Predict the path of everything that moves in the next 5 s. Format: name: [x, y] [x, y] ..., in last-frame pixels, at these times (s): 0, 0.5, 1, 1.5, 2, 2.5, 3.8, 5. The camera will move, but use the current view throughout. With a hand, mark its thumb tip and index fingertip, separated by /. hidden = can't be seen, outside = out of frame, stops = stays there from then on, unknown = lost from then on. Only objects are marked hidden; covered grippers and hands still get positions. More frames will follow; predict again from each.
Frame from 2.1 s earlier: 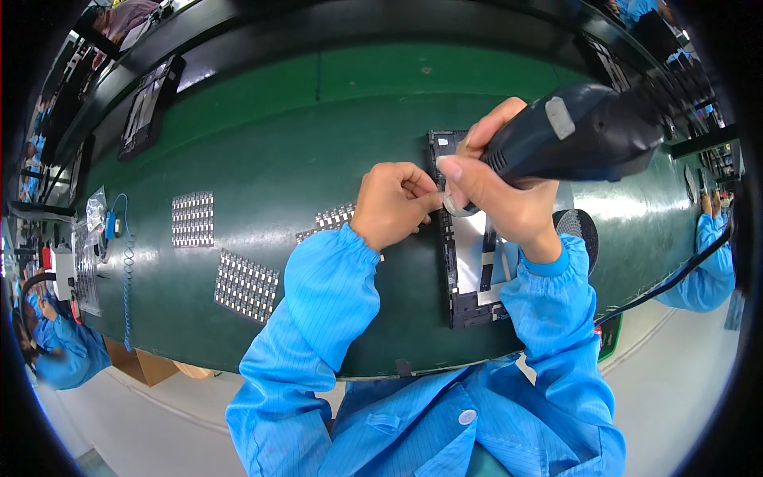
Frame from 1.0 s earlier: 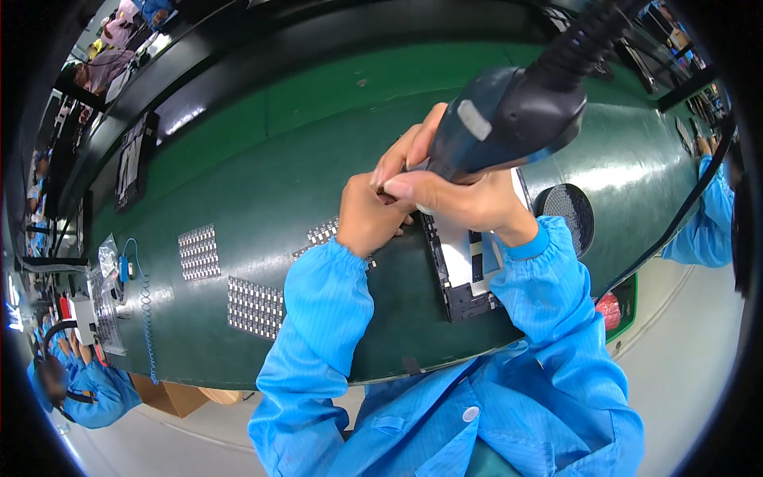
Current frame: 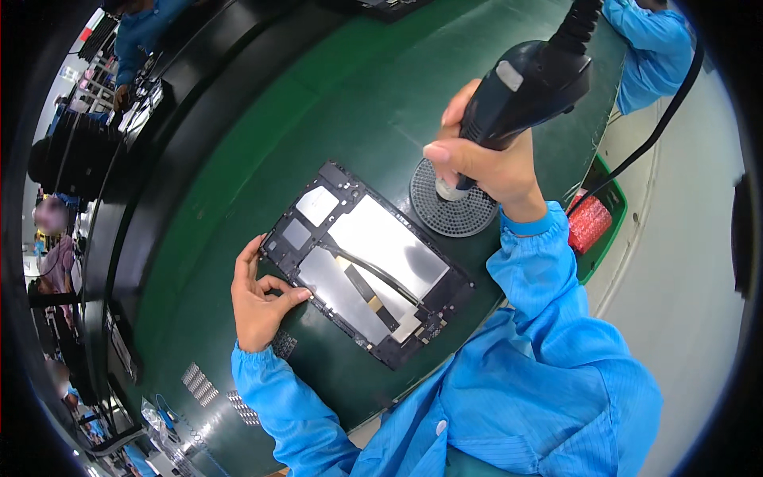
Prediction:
black electric screwdriver: [515, 98] [503, 111] [519, 117] [321, 213] [292, 214] [226, 241] [251, 247] [306, 289]
open black tablet assembly: [364, 262] [364, 262] [364, 262] [364, 262] [364, 262] [364, 262] [354, 277] [160, 211]
left hand: [307, 293]/[265, 237] [310, 293]/[267, 241] [316, 291]/[270, 242] [309, 281]/[270, 238] [306, 279]/[272, 237] [308, 276]/[275, 238] [399, 346]/[390, 336] unknown
right hand: [430, 150]/[451, 115] [421, 168]/[440, 136] [429, 169]/[448, 130] [277, 272]/[277, 229] [256, 280]/[249, 239] [232, 294]/[224, 263] [252, 295]/[236, 262] [323, 301]/[313, 205]

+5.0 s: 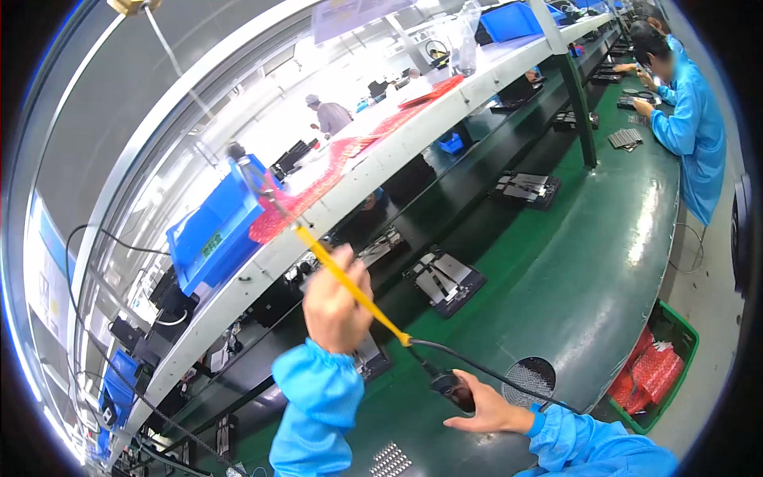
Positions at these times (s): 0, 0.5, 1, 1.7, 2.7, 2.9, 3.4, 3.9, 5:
black electric screwdriver: [455, 391] [477, 357] stops
panel of small circuit boards: hidden hidden hidden hidden hidden hidden [438, 30] [473, 475] [365, 464]
right hand: [455, 419]/[464, 371] [474, 438]/[482, 381] [663, 431]/[652, 369] [420, 81]/[436, 68] [408, 87]/[436, 64] [413, 67]/[425, 54] [446, 26]/[450, 13] [466, 462]/[475, 442] [414, 449]/[419, 436]

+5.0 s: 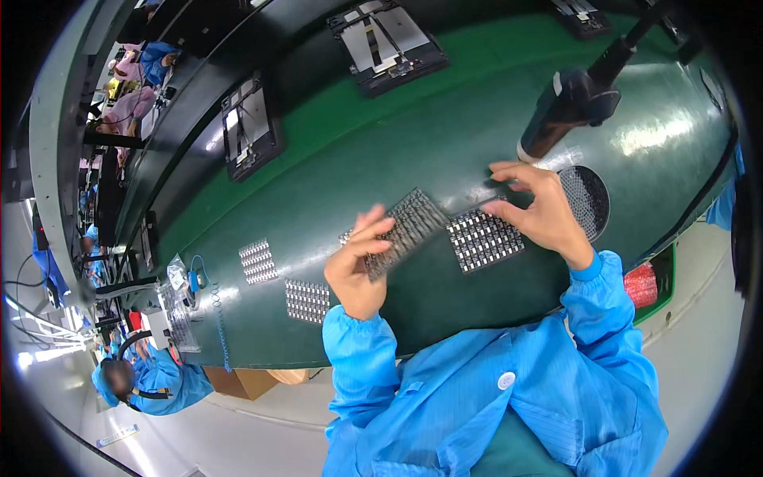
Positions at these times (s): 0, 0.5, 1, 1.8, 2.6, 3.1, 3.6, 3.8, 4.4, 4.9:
panel of small circuit boards: [403, 233] [428, 216] [404, 194] [483, 195] [510, 204] [532, 181] [537, 167] [534, 158] [527, 152] [423, 153]
panel of small circuit boards: [485, 236] [483, 253] stops
thin circuit board edge strip: hidden hidden hidden hidden hidden hidden hidden hidden [403, 166] [402, 223]
left hand: [397, 246]/[389, 243] [395, 246]/[416, 236] [408, 210]/[400, 188] [451, 193]/[447, 184] [468, 191]/[470, 196] [497, 197]/[496, 201] [502, 170]/[500, 170] [506, 183]/[503, 183] [426, 178]/[428, 182] [423, 231]/[422, 234]
right hand: [492, 210]/[498, 189] [459, 224]/[442, 208] [467, 216]/[456, 183] [499, 203]/[491, 199] [532, 212]/[541, 206] [547, 182]/[546, 181] [546, 182]/[543, 182] [550, 181]/[542, 176] [532, 166]/[518, 165] [460, 230]/[439, 217]

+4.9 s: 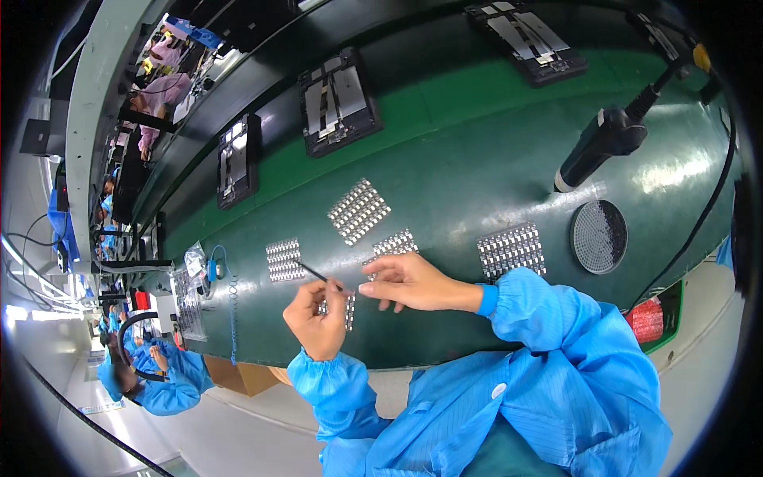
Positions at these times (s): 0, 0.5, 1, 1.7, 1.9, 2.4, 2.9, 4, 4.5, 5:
black electric screwdriver: [600, 145] [600, 145] [600, 145] [595, 161] [610, 177] [612, 246] [639, 254] [669, 201] [684, 207] [682, 214]
open black tablet assembly: [337, 101] [337, 101] [337, 101] [337, 101] [337, 101] [337, 101] [337, 101] [391, 152] [495, 242] [512, 231]
panel of small circuit boards: [510, 252] [552, 258] [509, 259] [499, 236] [504, 236] [584, 138] [635, 161] stops
thin circuit board edge strip: [322, 278] [611, 327] hidden hidden hidden hidden hidden hidden hidden hidden
left hand: [339, 286]/[339, 288] [503, 287]/[508, 261] [486, 289]/[495, 251] [505, 273]/[512, 236] [501, 273]/[505, 237] [561, 172]/[563, 158] [603, 174]/[601, 166] [342, 192]/[344, 158] [496, 339]/[496, 296] [516, 323]/[522, 300]
right hand: [368, 290]/[365, 272] [618, 336]/[620, 329] [679, 342]/[684, 336] [551, 160]/[569, 131] [552, 188]/[566, 158] [571, 316]/[557, 275] [595, 315]/[582, 274] [606, 222]/[618, 178] [627, 199]/[644, 189] [625, 214]/[641, 200]

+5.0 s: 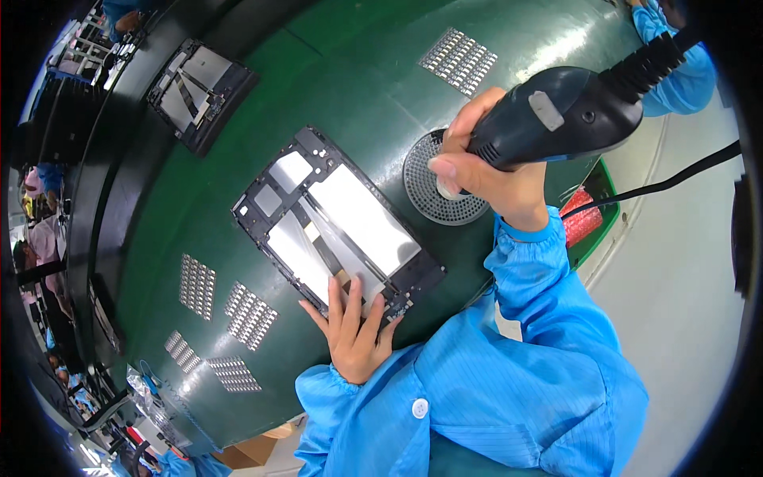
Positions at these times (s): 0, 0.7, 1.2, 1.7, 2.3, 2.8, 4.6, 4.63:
black electric screwdriver: [542, 119] [546, 117] [575, 134] [557, 125] [478, 124] [313, 114] [328, 148] [345, 138]
tiny circuit board: hidden hidden hidden [232, 313] [263, 292] [265, 276] [280, 252] [282, 250]
left hand: [392, 321]/[381, 301] [398, 316]/[391, 298] [326, 335]/[303, 318] [242, 321]/[226, 312] [250, 297]/[241, 296] [258, 273]/[257, 269] [278, 253]/[271, 254] [278, 254]/[271, 256]
right hand: [436, 164]/[456, 128] [438, 152]/[457, 121] [483, 174]/[487, 124] [410, 218]/[435, 152] [243, 290]/[227, 245] [202, 264]/[188, 238] [205, 299]/[189, 274] [198, 301]/[187, 273]

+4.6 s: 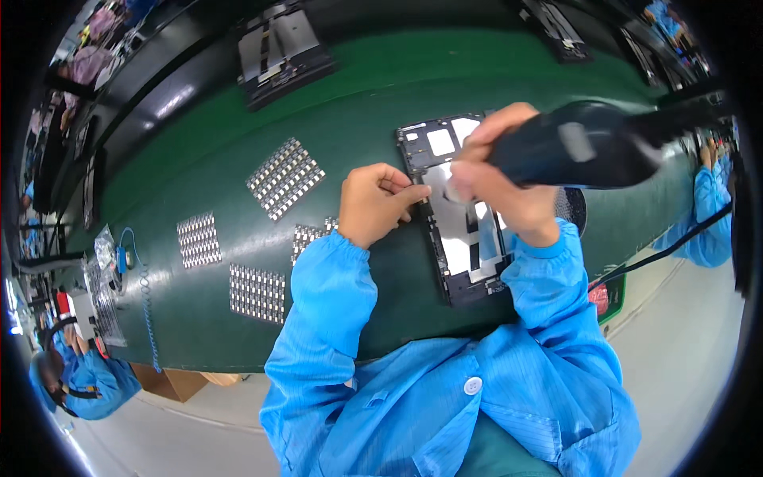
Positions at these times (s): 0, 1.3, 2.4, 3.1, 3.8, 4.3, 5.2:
black electric screwdriver: [563, 148] [624, 201] [524, 106] [521, 111] [535, 121] [539, 124] [524, 122]
tiny circuit board: [427, 191] [400, 193] [423, 197] [427, 197] [429, 199] [429, 199] hidden
left hand: [424, 192]/[408, 190] [398, 191]/[384, 188] [417, 198]/[416, 202] [421, 199]/[418, 200] [422, 204]/[419, 193] [422, 206]/[419, 194] [420, 219]/[412, 209]
right hand: [455, 168]/[472, 140] [567, 195]/[585, 184] [419, 147]/[437, 118] [423, 148]/[441, 119] [422, 159]/[437, 129] [423, 162]/[442, 130] [423, 158]/[443, 131]

